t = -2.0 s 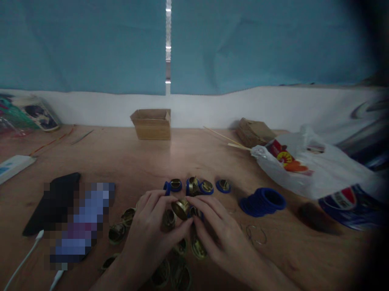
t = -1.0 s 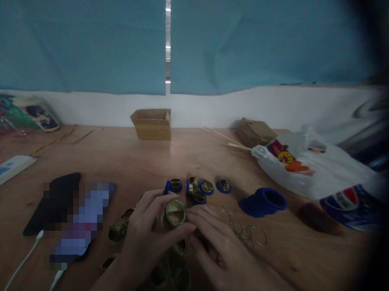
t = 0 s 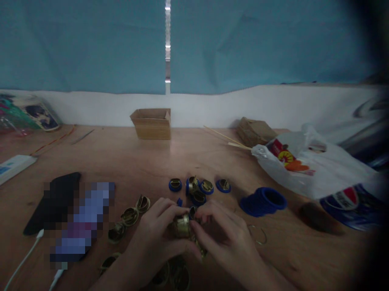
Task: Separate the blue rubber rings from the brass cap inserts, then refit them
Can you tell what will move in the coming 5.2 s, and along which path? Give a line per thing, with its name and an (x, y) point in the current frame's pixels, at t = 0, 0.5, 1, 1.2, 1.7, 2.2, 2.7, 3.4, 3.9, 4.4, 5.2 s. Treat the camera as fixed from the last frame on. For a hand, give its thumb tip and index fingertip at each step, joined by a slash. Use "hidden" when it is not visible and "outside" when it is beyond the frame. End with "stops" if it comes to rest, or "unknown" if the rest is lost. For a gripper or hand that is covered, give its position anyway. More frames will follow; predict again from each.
brass cap insert: (182, 226) (187, 229) (184, 222) (185, 224) (189, 223) (190, 224) (192, 224) (194, 225) (192, 221) (181, 206) (182, 207)
blue rubber ring: (179, 202) (181, 203) (178, 197) (180, 198) (182, 199) (183, 200) (183, 201) (184, 202) (182, 199) (169, 188) (171, 189)
left hand: (201, 253)/(191, 216) (199, 253)/(196, 216) (194, 234)/(194, 206) (194, 236)/(194, 207) (193, 235)/(196, 211) (194, 237)/(198, 213) (194, 238)/(197, 215) (197, 237)/(199, 214) (187, 224)/(195, 207) (177, 210)/(180, 197) (180, 213)/(181, 198)
right hand: (197, 219)/(197, 224) (199, 219)/(198, 225) (199, 220)/(194, 226) (196, 223)/(195, 236) (198, 227)/(207, 241) (197, 228)/(211, 242) (197, 229)/(211, 240) (201, 225)/(212, 242) (203, 205)/(210, 228) (219, 201)/(223, 213) (216, 213)/(225, 229)

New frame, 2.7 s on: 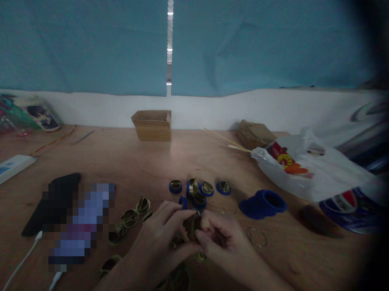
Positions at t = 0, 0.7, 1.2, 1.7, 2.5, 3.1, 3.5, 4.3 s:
brass cap insert: (193, 226) (195, 227) (193, 223) (182, 208) (183, 209) (184, 210) (196, 231) (181, 207)
blue rubber ring: (184, 203) (184, 204) (183, 201) (170, 190) (173, 192) (174, 193) (197, 212) (270, 176)
left hand: (195, 240)/(198, 217) (197, 240)/(200, 216) (188, 227)/(196, 209) (178, 212)/(181, 199) (181, 215)/(182, 200) (183, 217)/(185, 201) (196, 245)/(205, 226) (188, 214)/(184, 212)
right hand: (198, 231)/(212, 243) (202, 228)/(213, 244) (204, 208)/(211, 230) (220, 203)/(223, 215) (216, 215)/(225, 231) (211, 213)/(213, 220) (203, 210)/(196, 201) (279, 170)/(269, 158)

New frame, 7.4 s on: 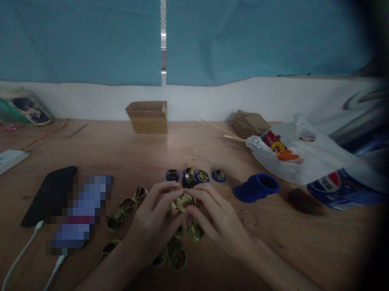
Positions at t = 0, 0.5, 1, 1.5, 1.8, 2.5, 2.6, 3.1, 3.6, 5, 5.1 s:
brass cap insert: (185, 201) (187, 203) (184, 202) (196, 183) (198, 181) (178, 195) (178, 196) (173, 195) stops
brass cap insert: (192, 202) (192, 202) (192, 202) (192, 202) (192, 202) (192, 202) (192, 202) (192, 202) (193, 201) (181, 195) (182, 195)
blue rubber ring: (193, 206) (193, 206) (193, 206) (193, 206) (193, 206) (193, 206) (193, 206) (193, 206) (191, 204) (180, 190) (180, 190)
left hand: (180, 207)/(186, 194) (178, 209)/(188, 195) (183, 209)/(187, 194) (179, 201)/(180, 182) (172, 202)/(179, 198) (167, 207)/(168, 203) (171, 208)/(171, 198) (172, 202)/(173, 200) (174, 197)/(175, 198) (186, 205)/(189, 191) (187, 206)/(189, 191)
right hand: (189, 207)/(183, 194) (185, 212)/(186, 193) (196, 199)/(189, 196) (209, 183)/(204, 181) (210, 179)/(205, 179) (184, 192)/(179, 194) (182, 192)/(178, 195) (191, 188)/(187, 191) (197, 196)/(191, 193) (189, 196)/(187, 189) (189, 196)/(188, 189)

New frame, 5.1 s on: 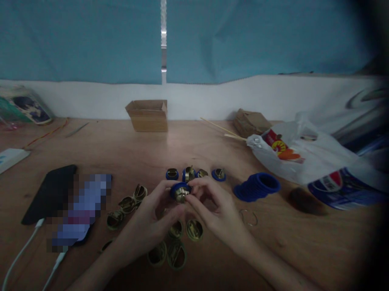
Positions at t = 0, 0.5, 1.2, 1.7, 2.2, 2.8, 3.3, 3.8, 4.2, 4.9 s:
brass cap insert: (181, 194) (179, 197) (182, 202) (181, 202) (183, 209) (181, 195) (185, 196) (191, 187) (186, 205) (182, 205)
blue rubber ring: (179, 189) (179, 191) (180, 194) (177, 193) (181, 200) (178, 197) (176, 203) (157, 204) (165, 220) (162, 224)
left hand: (187, 205)/(189, 189) (190, 211)/(189, 192) (185, 215)/(191, 192) (186, 213)/(189, 188) (184, 222)/(191, 195) (180, 210)/(187, 187) (175, 203)/(183, 201) (173, 190)/(171, 186) (185, 205)/(188, 193) (189, 217)/(193, 197)
right hand: (188, 195)/(188, 188) (188, 198)/(187, 190) (193, 200)/(190, 197) (193, 201)/(187, 193) (196, 203)/(190, 204) (193, 210)/(184, 208) (194, 198)/(189, 190) (196, 187)/(206, 197) (183, 216)/(200, 223) (187, 218)/(201, 227)

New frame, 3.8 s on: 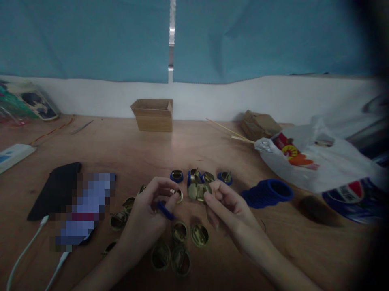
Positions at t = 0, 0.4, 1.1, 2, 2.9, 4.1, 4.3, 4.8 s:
brass cap insert: (198, 192) (192, 210) (189, 210) (182, 200) (186, 206) (184, 211) stops
blue rubber ring: (165, 211) (173, 229) (169, 235) (173, 227) (179, 226) (169, 219) (169, 220) (189, 211)
left hand: (179, 194)/(177, 190) (192, 211)/(195, 198) (197, 224)/(201, 203) (188, 210)/(189, 193) (191, 217)/(194, 202) (181, 205)/(184, 201) (177, 205)/(181, 199) (188, 215)/(193, 206)
right hand: (204, 192)/(214, 203) (189, 222)/(208, 231) (193, 224)/(209, 235) (227, 181)/(237, 202) (229, 211)/(235, 225) (218, 202)/(226, 215) (193, 226)/(200, 231) (197, 211)/(205, 226)

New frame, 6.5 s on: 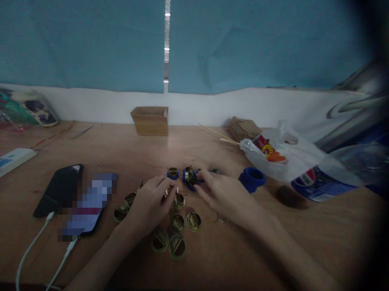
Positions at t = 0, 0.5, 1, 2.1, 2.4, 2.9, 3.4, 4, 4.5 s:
brass cap insert: (194, 183) (194, 184) (181, 188) (180, 192) (182, 192) (183, 194) (183, 191) (179, 182) (192, 187)
blue rubber ring: (193, 186) (194, 187) (179, 187) (179, 187) (181, 186) (181, 189) (183, 194) (178, 186) (182, 192)
left hand: (173, 188)/(175, 190) (173, 188)/(175, 191) (184, 193)/(189, 192) (188, 209)/(190, 186) (189, 209)/(190, 186) (187, 210)/(189, 188) (188, 210)/(190, 191) (176, 191)/(182, 174) (176, 184)/(175, 185)
right hand: (200, 185)/(202, 183) (202, 180)/(199, 181) (193, 194)/(189, 190) (190, 194)/(185, 184) (191, 194)/(189, 188) (193, 194)/(189, 195) (195, 195)/(190, 197) (196, 194)/(193, 180) (190, 183)/(198, 194)

